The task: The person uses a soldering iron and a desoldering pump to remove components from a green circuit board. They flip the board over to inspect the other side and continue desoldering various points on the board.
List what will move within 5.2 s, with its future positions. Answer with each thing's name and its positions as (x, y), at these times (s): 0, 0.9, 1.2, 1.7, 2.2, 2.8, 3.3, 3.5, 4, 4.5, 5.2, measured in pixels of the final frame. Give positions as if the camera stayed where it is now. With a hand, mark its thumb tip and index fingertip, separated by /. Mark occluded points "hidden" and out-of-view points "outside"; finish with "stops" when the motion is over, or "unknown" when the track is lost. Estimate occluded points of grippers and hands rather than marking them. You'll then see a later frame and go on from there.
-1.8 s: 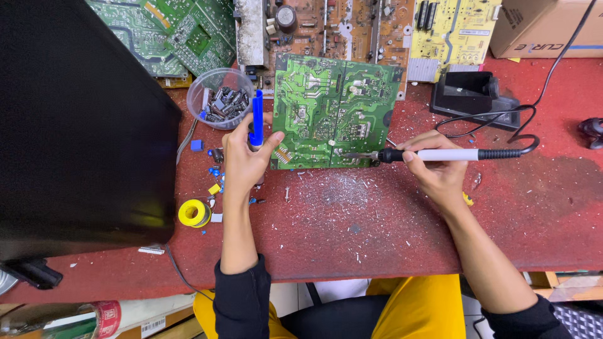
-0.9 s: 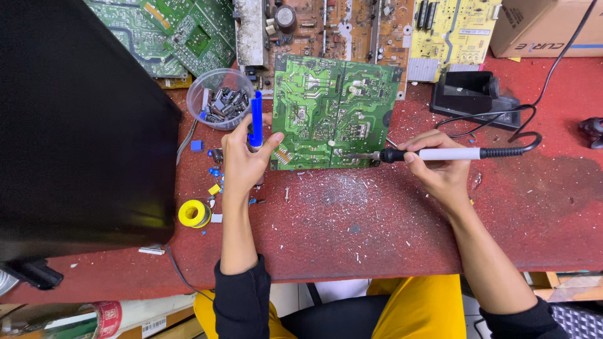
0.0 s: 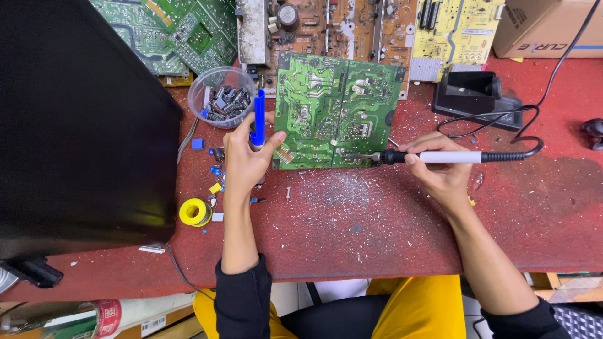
green circuit board: (337, 112) (337, 113) (338, 112) (329, 115) (327, 134) (331, 130) (334, 125) (340, 128) (351, 122) (339, 119) (345, 123)
white and black soldering iron: (437, 157) (435, 160) (433, 163) (440, 148) (544, 123) (599, 89) (598, 76) outside (556, 83) stops
blue and silver desoldering pump: (258, 138) (258, 139) (258, 139) (257, 138) (244, 144) (246, 141) (259, 145) (266, 142) (266, 136) (266, 136) (267, 142)
yellow and black screwdriver: hidden hidden hidden (436, 174) (436, 174) (436, 174) (436, 174) (436, 174) (436, 174) (437, 181) (442, 161)
left hand: (283, 134)/(274, 123) (283, 134)/(274, 124) (282, 133)/(275, 122) (280, 132)/(272, 122) (271, 133)/(257, 119) (271, 143)/(270, 121) (283, 149)/(288, 127) (292, 152)/(295, 138) (292, 125)/(287, 124) (286, 121)/(281, 118) (292, 128)/(286, 127)
right hand: (402, 155)/(410, 155) (403, 154)/(410, 155) (396, 160)/(404, 159) (408, 144)/(415, 143) (528, 102)/(537, 109) outside outside/(602, 69) outside (533, 71)/(550, 72) (445, 195)/(446, 181) (453, 181)/(441, 149)

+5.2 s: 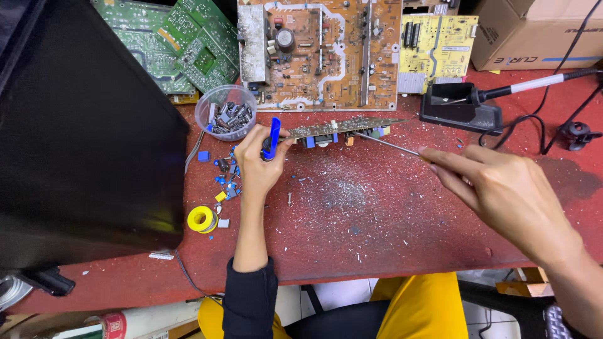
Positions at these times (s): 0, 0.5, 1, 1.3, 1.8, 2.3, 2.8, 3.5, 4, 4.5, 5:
green circuit board: (339, 130) (340, 130) (344, 131) (345, 131) (345, 131) (344, 131) (340, 132) (341, 132) (338, 134) (345, 134) (347, 143)
blue and silver desoldering pump: (269, 149) (273, 149) (276, 150) (278, 150) (278, 151) (282, 151) (280, 149) (284, 152) (287, 153) (298, 159) (308, 172)
yellow and black screwdriver: (424, 156) (398, 141) (410, 142) (398, 148) (407, 145) (410, 149) (402, 162) (405, 149) (393, 165) (406, 154) (402, 183)
small copper coil component: (350, 140) (350, 142) (354, 145) (355, 147) (356, 145) (356, 147) (352, 150) (356, 149) (354, 154) (364, 154) (367, 151)
left hand: (292, 136)/(286, 135) (292, 139)/(288, 137) (296, 142)/(291, 141) (295, 143)/(288, 143) (294, 143)/(286, 144) (295, 144)/(287, 144) (291, 145)/(285, 142) (295, 146)/(289, 146) (290, 151)/(295, 142) (290, 160)/(305, 147) (304, 168)/(310, 168)
right hand: (438, 176)/(425, 149) (430, 153)/(420, 150) (415, 142)/(405, 144) (424, 159)/(421, 167) (435, 161)/(413, 147) (416, 154)/(405, 150) (420, 175)/(405, 159) (409, 148)/(397, 145) (408, 171)/(384, 155) (415, 154)/(401, 154) (408, 189)/(410, 194)

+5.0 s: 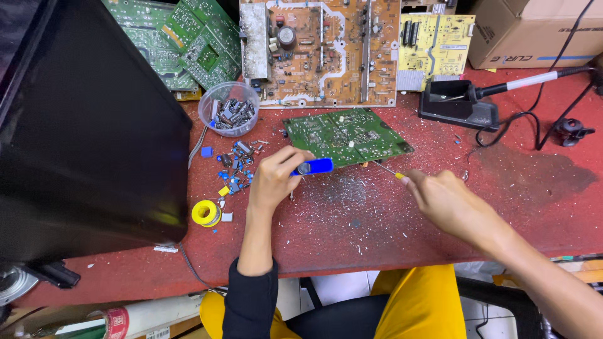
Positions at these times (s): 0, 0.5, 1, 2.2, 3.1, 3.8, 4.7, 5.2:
yellow and black screwdriver: (400, 176) (394, 184) (376, 200) (418, 197) (412, 198) (422, 199) (416, 190) (416, 190)
small copper coil component: (367, 147) (370, 143) (374, 140) (366, 150) (361, 151) (362, 156) stops
left hand: (305, 163)/(311, 163) (314, 164)/(314, 165) (325, 156)/(310, 153) (295, 161)/(304, 149) (309, 152)/(304, 150) (318, 158)/(305, 155) (307, 151)/(308, 155) (309, 152)/(304, 155)
right hand: (407, 183)/(409, 189) (399, 194)/(401, 196) (376, 212)/(381, 208) (419, 210)/(419, 210) (413, 210)/(411, 210) (424, 212)/(426, 204) (367, 175)/(365, 159) (367, 161)/(360, 157)

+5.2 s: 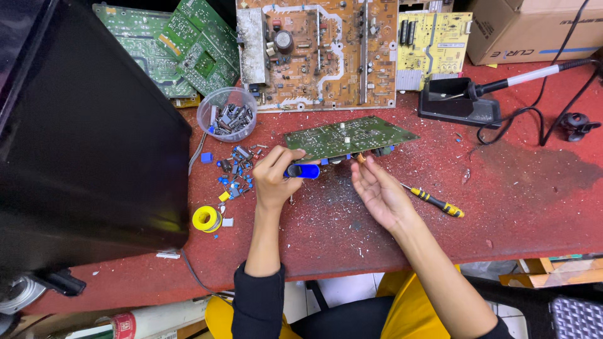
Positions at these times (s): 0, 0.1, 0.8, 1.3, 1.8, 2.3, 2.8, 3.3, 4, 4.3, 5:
green circuit board: (349, 137) (350, 137) (349, 138) (346, 141) (346, 137) (332, 136) (325, 129) (329, 130) (329, 130) (330, 134) (327, 128)
blue and silver desoldering pump: (299, 170) (300, 170) (300, 171) (298, 171) (294, 166) (254, 164) (248, 149) (259, 154) (260, 154) (260, 154) (257, 147)
small copper coil component: (360, 158) (360, 158) (361, 160) (355, 164) (355, 159) (335, 141) (323, 124) (344, 123) (355, 125) (352, 131) (376, 129)
left hand: (309, 155)/(304, 158) (308, 155)/(305, 158) (306, 156)/(304, 159) (298, 157)/(301, 159) (296, 152)/(299, 155) (278, 142)/(272, 149) (263, 133)/(253, 133) (277, 139)/(272, 149) (276, 137)/(273, 149) (275, 138)/(272, 149) (270, 130)/(267, 144)
right hand: (369, 162)/(362, 159) (368, 164)/(361, 159) (368, 162)/(361, 161) (360, 167)/(353, 166) (362, 171)/(349, 169) (378, 133)/(385, 108) (379, 125)/(381, 115) (349, 132)/(355, 120) (352, 128)/(360, 119) (351, 133)/(359, 127) (375, 134)/(380, 123)

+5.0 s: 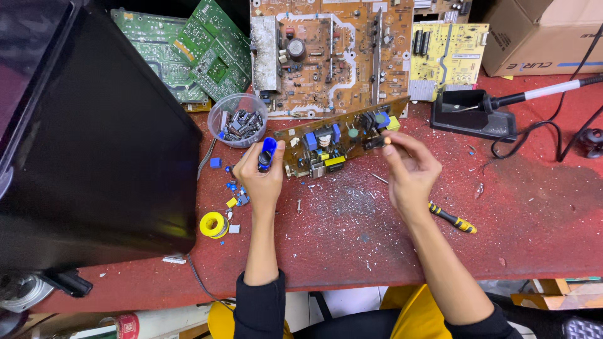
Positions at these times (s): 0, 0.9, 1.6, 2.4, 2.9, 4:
green circuit board: (337, 138) (337, 136) (333, 131) (328, 130) (328, 130) (340, 137)
blue and silver desoldering pump: (267, 155) (274, 154) (283, 158) (286, 150) (285, 149) (279, 157)
yellow and black screwdriver: (433, 208) (433, 208) (433, 208) (433, 208) (433, 208) (456, 192)
small copper coil component: (387, 140) (388, 138) (385, 134) (211, 195) (219, 197) (220, 196)
left hand: (280, 139)/(277, 153) (285, 142)/(268, 127) (281, 151)/(271, 128) (280, 144)/(267, 126) (279, 144)/(266, 126) (282, 155)/(274, 140)
right hand: (386, 145)/(392, 135) (389, 144)/(395, 127) (384, 143)/(389, 127) (218, 195)/(215, 193) (231, 193)/(228, 186) (455, 185)/(449, 181)

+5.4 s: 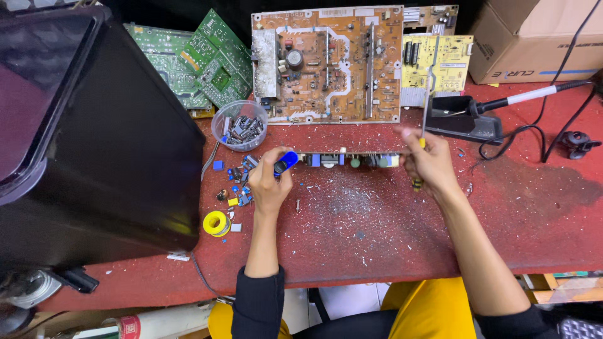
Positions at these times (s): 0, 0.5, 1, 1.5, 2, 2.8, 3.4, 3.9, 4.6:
green circuit board: (351, 159) (369, 156) (371, 163) (368, 162) stops
white and black soldering iron: (515, 98) (515, 98) (515, 98) (515, 98) (515, 98) (515, 98) (533, 92) (546, 132) (455, 168)
blue and silver desoldering pump: (282, 165) (312, 185) (307, 195) (266, 182) (261, 174) (255, 171) (238, 173) (275, 188) (292, 188)
yellow and black screwdriver: (422, 139) (437, 147) (435, 161) (432, 160) (422, 163) (484, 192) (484, 192) (484, 192) hidden
left hand: (284, 157)/(286, 147) (310, 169)/(316, 171) (328, 188)/(330, 192) (281, 164)/(288, 168) (273, 163)/(260, 160) (264, 166)/(252, 163) (239, 164)/(232, 167) (288, 160)/(283, 162) (310, 166)/(304, 164)
right hand: (406, 131)/(397, 131) (420, 150)/(421, 135) (417, 163)/(420, 152) (419, 162)/(418, 151) (412, 164)/(412, 157) (501, 154)/(506, 148) (547, 95)/(553, 82) (561, 149)/(566, 136) (465, 182)/(465, 168)

